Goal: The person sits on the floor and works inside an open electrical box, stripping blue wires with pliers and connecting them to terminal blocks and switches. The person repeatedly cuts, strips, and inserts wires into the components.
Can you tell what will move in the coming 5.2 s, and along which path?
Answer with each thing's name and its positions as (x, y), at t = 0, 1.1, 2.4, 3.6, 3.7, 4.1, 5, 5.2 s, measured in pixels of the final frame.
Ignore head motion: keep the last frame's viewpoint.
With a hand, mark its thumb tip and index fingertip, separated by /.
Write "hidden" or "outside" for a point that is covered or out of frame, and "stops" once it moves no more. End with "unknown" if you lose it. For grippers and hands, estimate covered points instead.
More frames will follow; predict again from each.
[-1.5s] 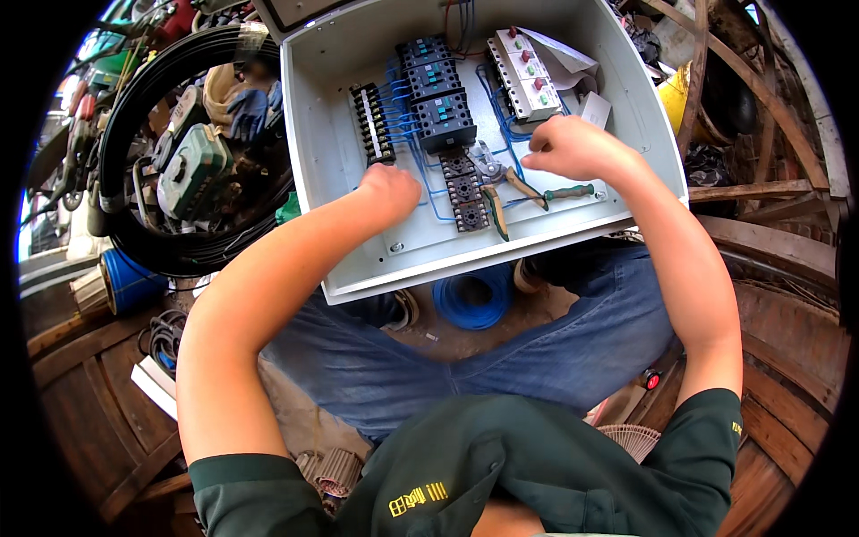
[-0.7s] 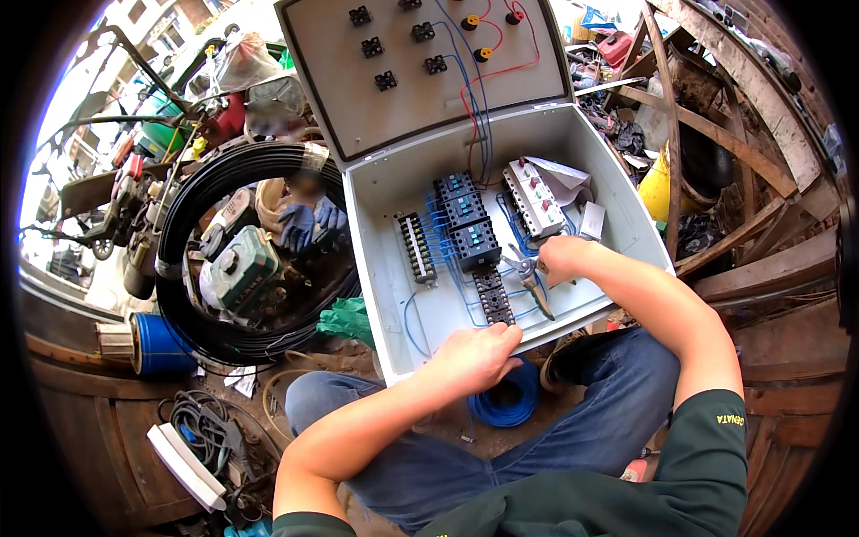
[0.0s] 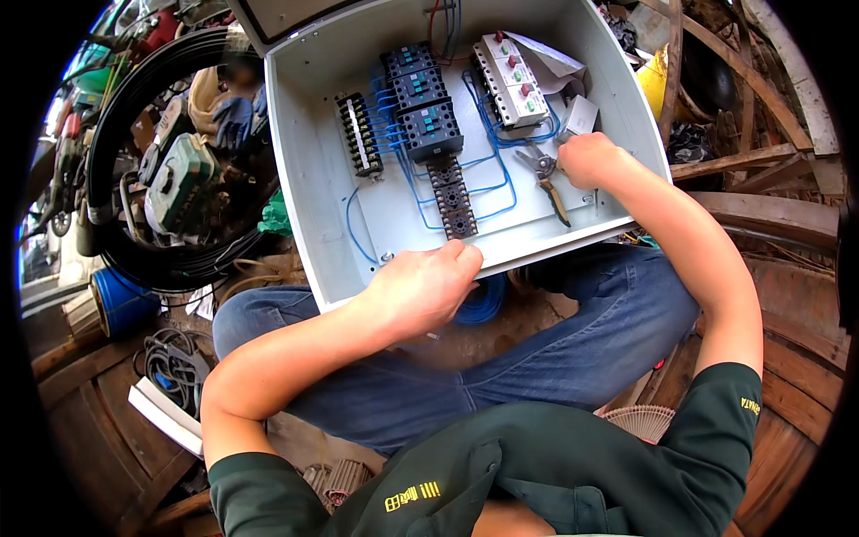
grey metal electrical box with hinged door: (459, 148) (462, 153) (453, 127) stops
green-handled screwdriver: (597, 192) hidden hidden hidden (599, 175) stops
short blue wire: (350, 228) (350, 228) outside outside outside outside outside outside
left hand: (470, 288)/(457, 269) (307, 135)/(298, 108) outside outside outside outside outside outside
right hand: (579, 175)/(577, 167) (556, 232)/(568, 223) outside outside outside outside outside outside

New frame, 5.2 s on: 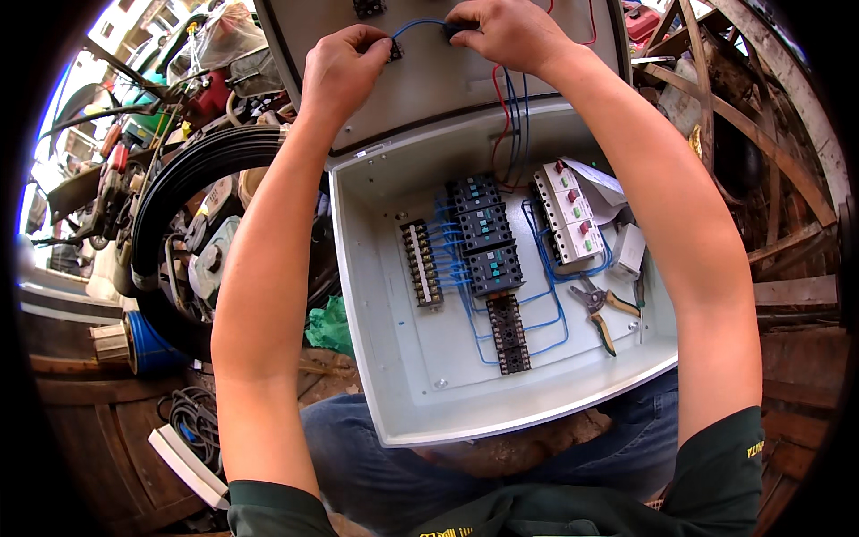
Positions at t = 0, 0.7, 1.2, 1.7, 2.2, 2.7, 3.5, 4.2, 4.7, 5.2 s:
short blue wire: (415, 21) (403, 25) (447, 119) (486, 316) (463, 306) (509, 310) (423, 29) (426, 32) (429, 33) (423, 36)
left hand: (387, 43)/(383, 42) (384, 32)/(381, 30) (433, 135)/(431, 142) (470, 320)/(490, 316) (461, 333)/(473, 326) (495, 341)/(489, 331) (401, 62)/(385, 31) (409, 42)/(407, 34) (409, 44)/(409, 40) (415, 48)/(401, 34)
right hand: (461, 36)/(457, 25) (464, 22)/(458, 18) (527, 108)/(513, 110) (521, 398)/(520, 367) (517, 375)/(519, 372) (549, 323)/(540, 272) (472, 36)/(472, 33) (467, 29)/(464, 23) stops

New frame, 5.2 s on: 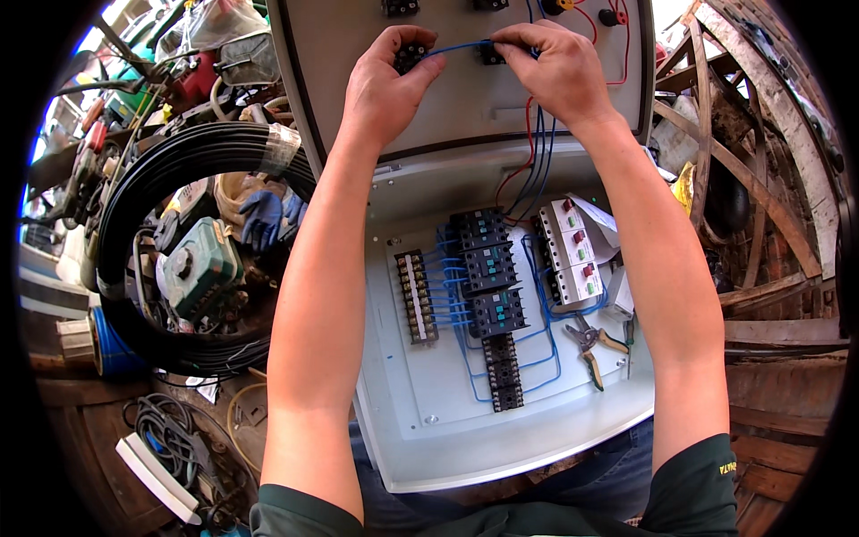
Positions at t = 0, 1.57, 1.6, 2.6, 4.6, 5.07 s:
short blue wire: (454, 47) (574, 336) (575, 354) (557, 395) (591, 438) (587, 437)
left hand: (443, 59)/(429, 39) (577, 343)/(555, 331) (575, 371)/(553, 357) (533, 401)/(538, 392) (567, 458)/(580, 435) (561, 461)/(572, 445)
right hand: (505, 45)/(500, 33) (611, 313)/(618, 299) (618, 331)/(623, 318) (589, 394)/(582, 381) (623, 421)/(605, 416) (622, 420)/(604, 418)

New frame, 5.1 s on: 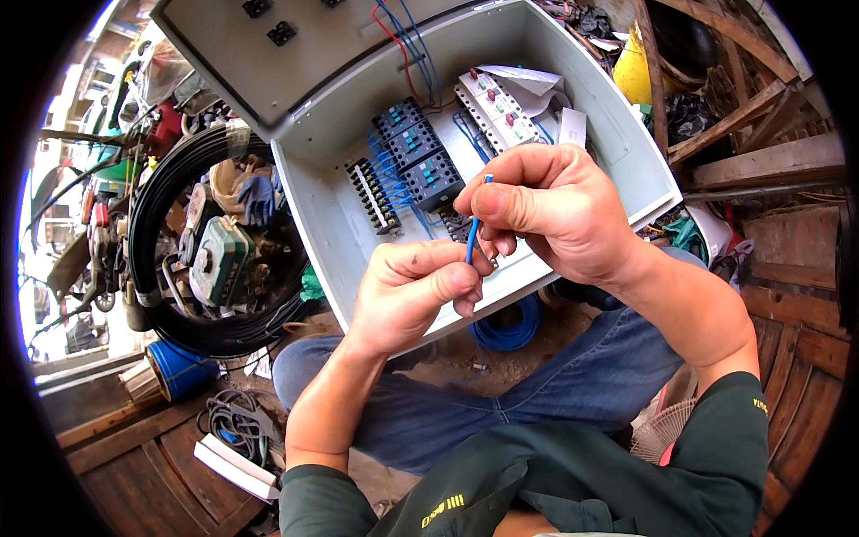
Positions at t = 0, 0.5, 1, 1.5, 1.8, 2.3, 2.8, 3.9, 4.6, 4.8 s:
short blue wire: (472, 236) (488, 233) (483, 232) (424, 205) (396, 245) (342, 233) (444, 262) (473, 249) (482, 287) (481, 289)
blue wire offcut: hidden hidden hidden (450, 375) (450, 375) (463, 385) (480, 276) (480, 317) (487, 324) (486, 325)
left hand: (465, 274)/(486, 262) (488, 274)/(508, 283) (484, 284)/(485, 291) (431, 230)/(444, 217) (362, 224)/(381, 208) (347, 239)/(365, 227) (450, 271)/(465, 262) (481, 278)/(489, 265) (490, 303)/(493, 299) (491, 303)/(495, 302)
right hand: (478, 197)/(465, 204) (493, 184)/(487, 198) (497, 172)/(480, 185) (429, 188)/(435, 186) (545, 380)/(557, 372) (482, 393)/(487, 389) (486, 289)/(489, 284) (478, 262)/(486, 250) (484, 268)/(488, 269) (483, 270)/(487, 272)

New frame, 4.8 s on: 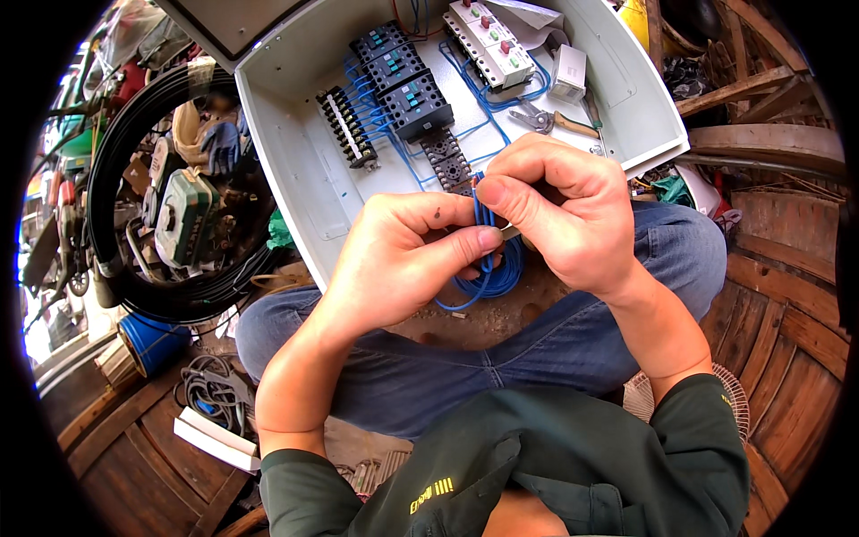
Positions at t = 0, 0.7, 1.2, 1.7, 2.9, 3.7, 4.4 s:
wire stripping pliers with tan and green handles: (549, 124) (549, 124) (569, 113) (525, 117) (339, 173) (340, 177) (355, 169)
short blue wire: (482, 216) (369, 128) (275, 102) (255, 98) (252, 126) (257, 123) (269, 124)
blue wire offcut: (489, 260) (429, 190) (380, 159) (385, 143) (399, 162) (390, 155) (403, 148)
left hand: (492, 235)/(494, 235) (385, 133)/(398, 129) (288, 100)/(304, 90) (265, 95)/(275, 78) (259, 118)/(271, 106) (261, 118)/(277, 108) (277, 119)/(292, 108)
right hand: (487, 191)/(491, 194) (558, 125)/(571, 109) (593, 111)/(600, 107) (534, 163)/(494, 138) (300, 233)/(306, 223) (306, 232)/(317, 209) (305, 210)/(331, 173)

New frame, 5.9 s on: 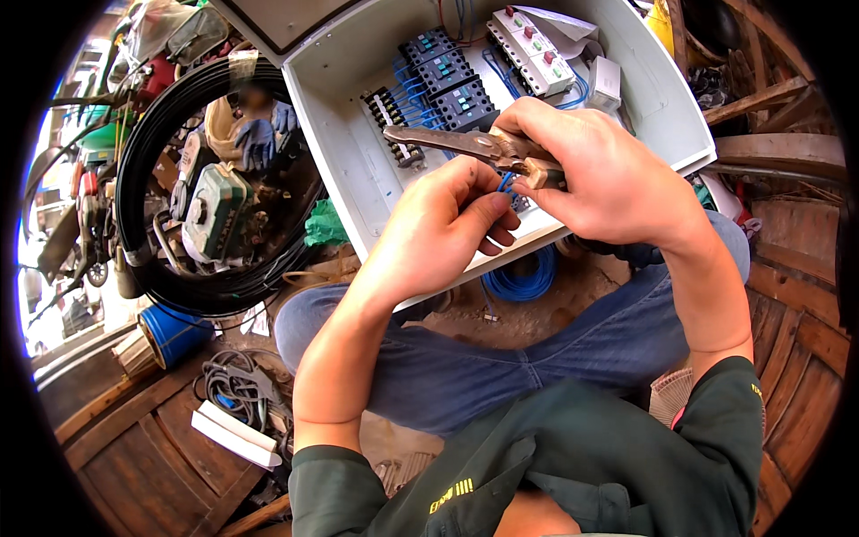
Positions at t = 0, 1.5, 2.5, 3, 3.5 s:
wire stripping pliers with tan and green handles: (507, 153) (524, 190) (548, 179) (564, 140) (597, 105)
short blue wire: (506, 184) (483, 164) (478, 162) (502, 182) (457, 182)
left hand: (502, 196)/(505, 193) (475, 173)/(475, 160) (470, 174)/(465, 167) (510, 187)/(516, 181) (486, 165)/(494, 172)
right hand: (522, 177)/(504, 132) (522, 240)/(510, 234) (533, 222)/(515, 204) (527, 163)/(535, 117) (553, 152)/(554, 107)

